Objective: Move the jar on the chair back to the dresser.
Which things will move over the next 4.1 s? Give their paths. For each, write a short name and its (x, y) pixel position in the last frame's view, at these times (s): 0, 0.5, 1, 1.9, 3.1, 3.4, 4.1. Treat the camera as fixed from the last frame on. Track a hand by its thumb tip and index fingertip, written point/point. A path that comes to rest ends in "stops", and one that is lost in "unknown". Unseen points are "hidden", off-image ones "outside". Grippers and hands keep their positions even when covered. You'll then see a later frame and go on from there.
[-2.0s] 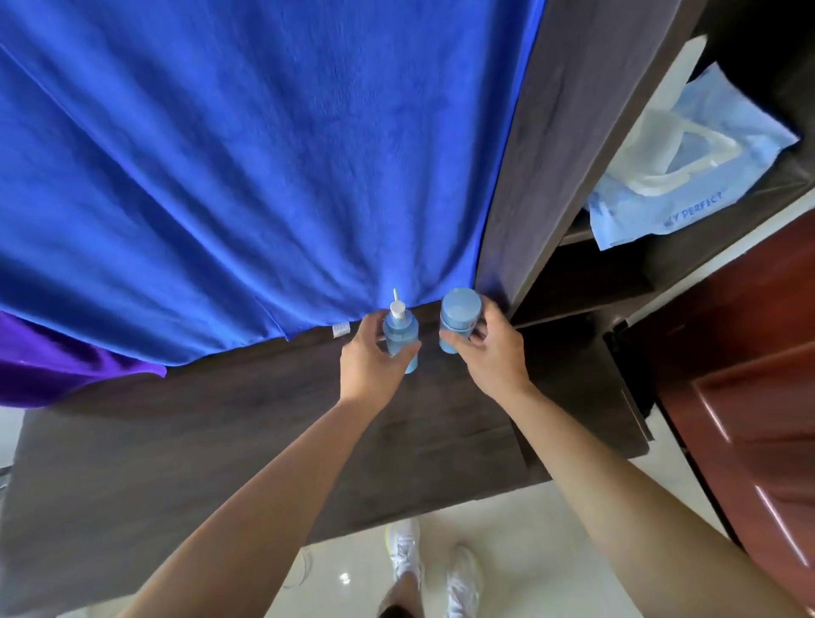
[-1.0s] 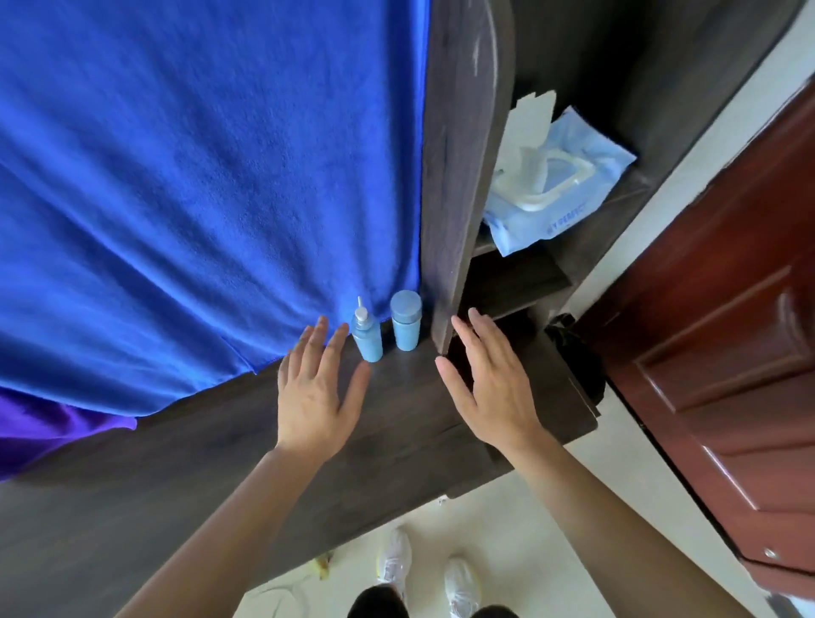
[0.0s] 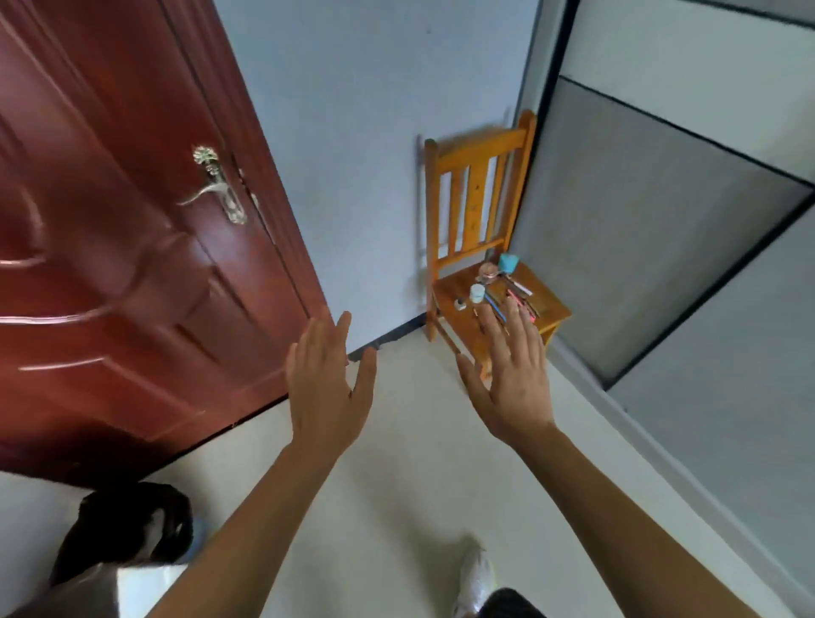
jar with shiny rose-gold lid: (488, 271) (488, 271) (488, 271) (488, 271) (470, 159) (484, 210) outside
jar with teal lid: (508, 264) (508, 264) (508, 264) (508, 264) (507, 129) (522, 124) outside
left hand: (369, 350)/(348, 316) (476, 231)/(456, 215) (498, 173)/(487, 157) (496, 279)/(483, 263) (489, 156)/(453, 145) (510, 196)/(465, 194) unknown
right hand: (465, 354)/(488, 307) (531, 234)/(557, 205) (535, 166)/(561, 138) (502, 268)/(509, 249) (498, 152)/(489, 129) (512, 167)/(475, 130) outside

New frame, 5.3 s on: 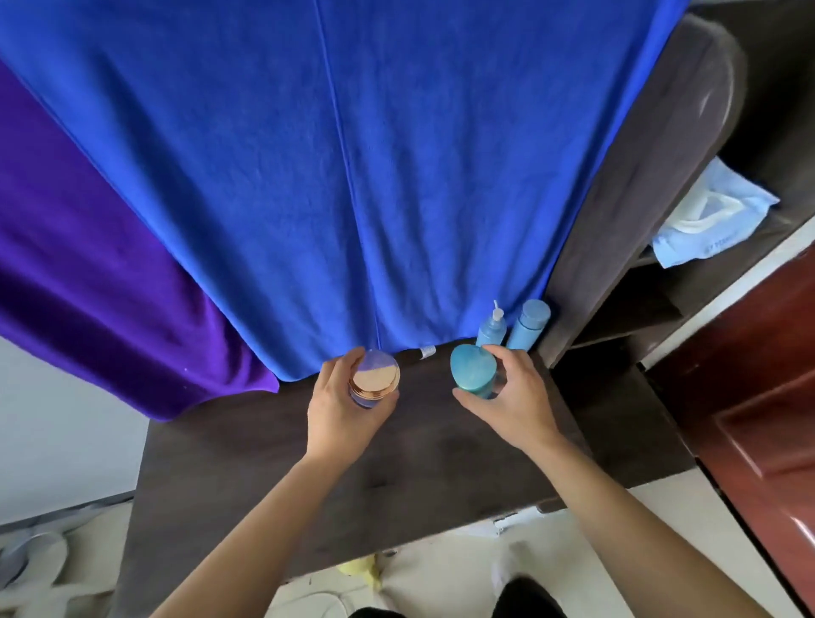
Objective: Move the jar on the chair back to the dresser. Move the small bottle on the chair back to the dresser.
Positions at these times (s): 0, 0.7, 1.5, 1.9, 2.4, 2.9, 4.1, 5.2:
jar with shiny rose-gold lid: (374, 378) (410, 376) stops
jar with teal lid: (474, 370) (450, 361) stops
left hand: (399, 390)/(364, 348) (426, 384)/(401, 361) (540, 364)/(525, 309) outside unknown
right hand: (455, 394)/(478, 349) (441, 380)/(460, 347) (667, 424)/(721, 385) unknown

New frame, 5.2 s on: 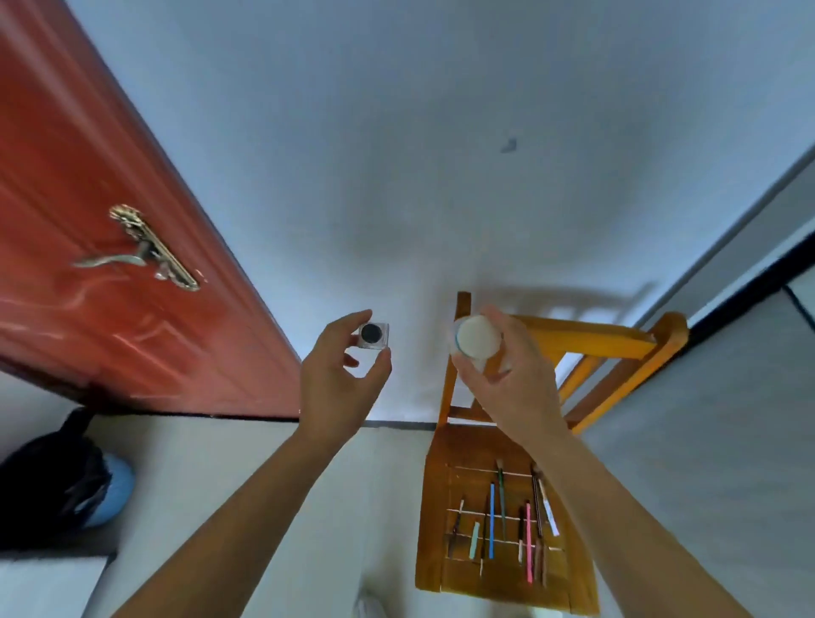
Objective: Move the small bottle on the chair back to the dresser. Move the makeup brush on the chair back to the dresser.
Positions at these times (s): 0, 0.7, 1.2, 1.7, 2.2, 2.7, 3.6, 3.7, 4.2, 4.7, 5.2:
small square glass bottle with black cap: (372, 335) outside hidden hidden hidden hidden hidden hidden hidden hidden hidden
white jar: (476, 339) outside hidden hidden hidden hidden hidden hidden hidden hidden hidden
left hand: (389, 354)/(373, 315) outside unknown
right hand: (451, 359)/(481, 307) outside unknown

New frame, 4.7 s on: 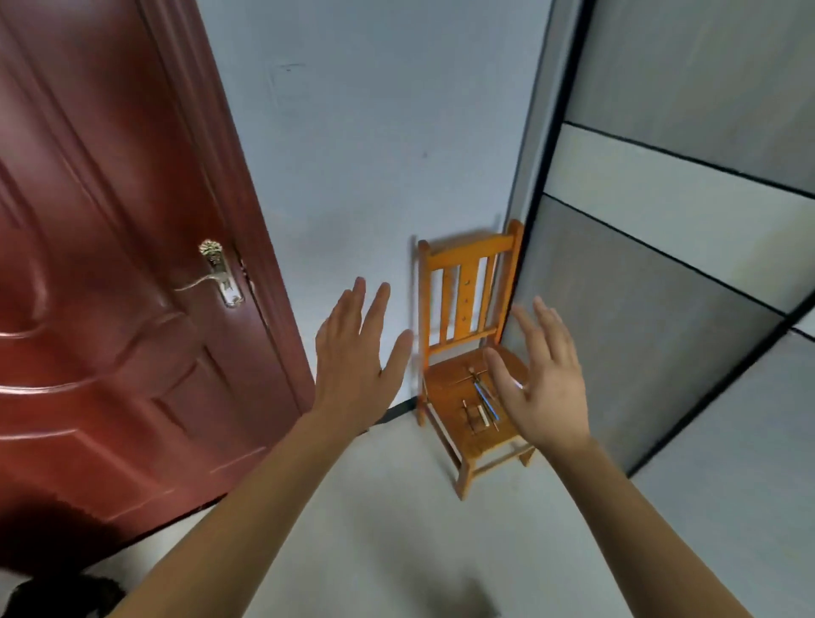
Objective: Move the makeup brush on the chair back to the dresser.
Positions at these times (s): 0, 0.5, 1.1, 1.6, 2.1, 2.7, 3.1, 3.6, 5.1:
mint stick and small black brush: (478, 415) (478, 415) (478, 415) (478, 415) (478, 415) (456, 407) (458, 383) (451, 286) hidden
blue pencil and green makeup brush: (486, 399) (486, 399) (486, 399) (486, 399) (486, 399) (477, 396) (487, 380) (486, 290) hidden
left hand: (407, 329)/(385, 284) (493, 247)/(472, 222) (485, 275)/(474, 266) (482, 378)/(467, 375) (482, 408)/(460, 404) (459, 404)/(453, 405) (460, 384)/(458, 385) (454, 292)/(448, 290) unknown
right hand: (493, 350)/(518, 307) (539, 255)/(558, 229) (518, 266)/(534, 257) (505, 367)/(512, 358) (490, 407)/(495, 395) (480, 400)/(483, 401) (487, 384)/(489, 388) (485, 295)/(485, 297) unknown

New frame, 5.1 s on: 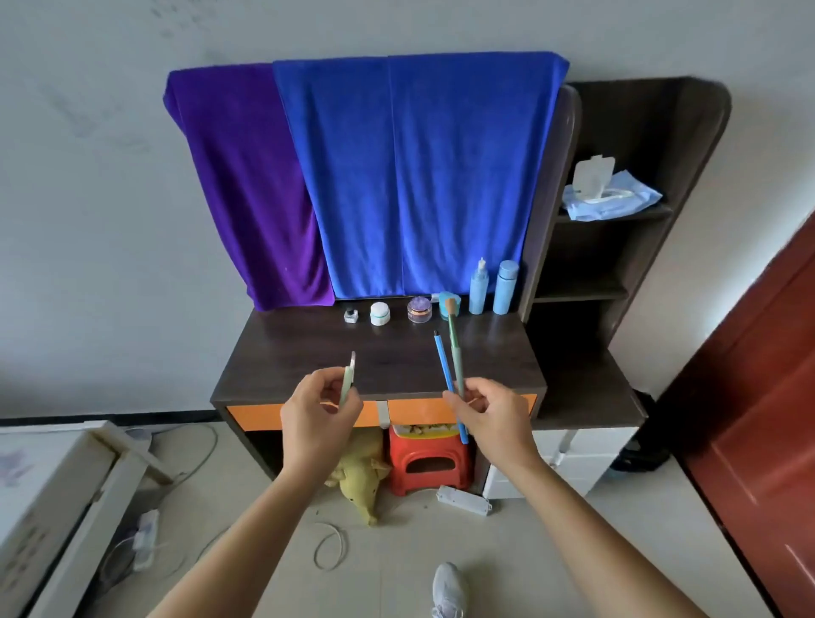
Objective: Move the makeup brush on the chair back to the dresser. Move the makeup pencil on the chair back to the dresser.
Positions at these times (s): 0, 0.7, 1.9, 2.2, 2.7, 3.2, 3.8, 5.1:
mint stick and small black brush: (348, 381) (344, 322) (332, 341) stops
blue pencil and green makeup brush: (453, 372) (406, 319) (392, 338) stops
left hand: (354, 394)/(354, 378) (347, 325)/(348, 318) (372, 261)/(360, 234) (456, 219)/(450, 181) (721, 411)/(763, 341) unknown
right hand: (446, 393)/(451, 392) (400, 327)/(405, 330) (437, 259)/(458, 240) (533, 228)/(569, 199) outside unknown

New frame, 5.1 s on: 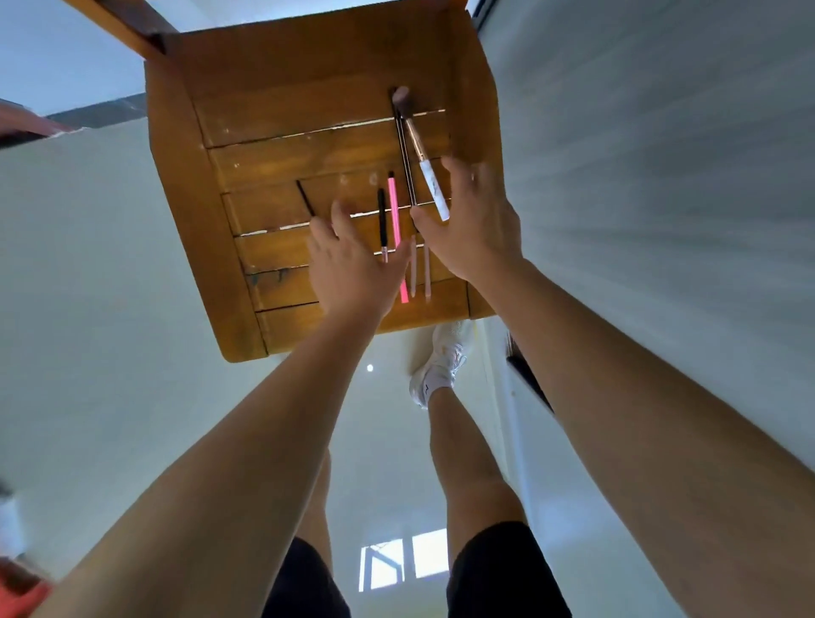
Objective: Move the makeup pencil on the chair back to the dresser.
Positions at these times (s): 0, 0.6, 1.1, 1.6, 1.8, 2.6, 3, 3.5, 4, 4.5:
pink pencil and black pencil: (393, 234) (321, 207) (95, 88) hidden hidden hidden hidden hidden outside outside
white-handled makeup brush and black pencil: (419, 161) (398, 160) (390, 31) hidden hidden hidden hidden hidden outside outside
left hand: (408, 235)/(338, 201) (330, 230)/(313, 210) (133, 130)/(107, 98) unknown
right hand: (412, 203)/(444, 158) (400, 202)/(408, 204) (378, 134)/(399, 132) unknown

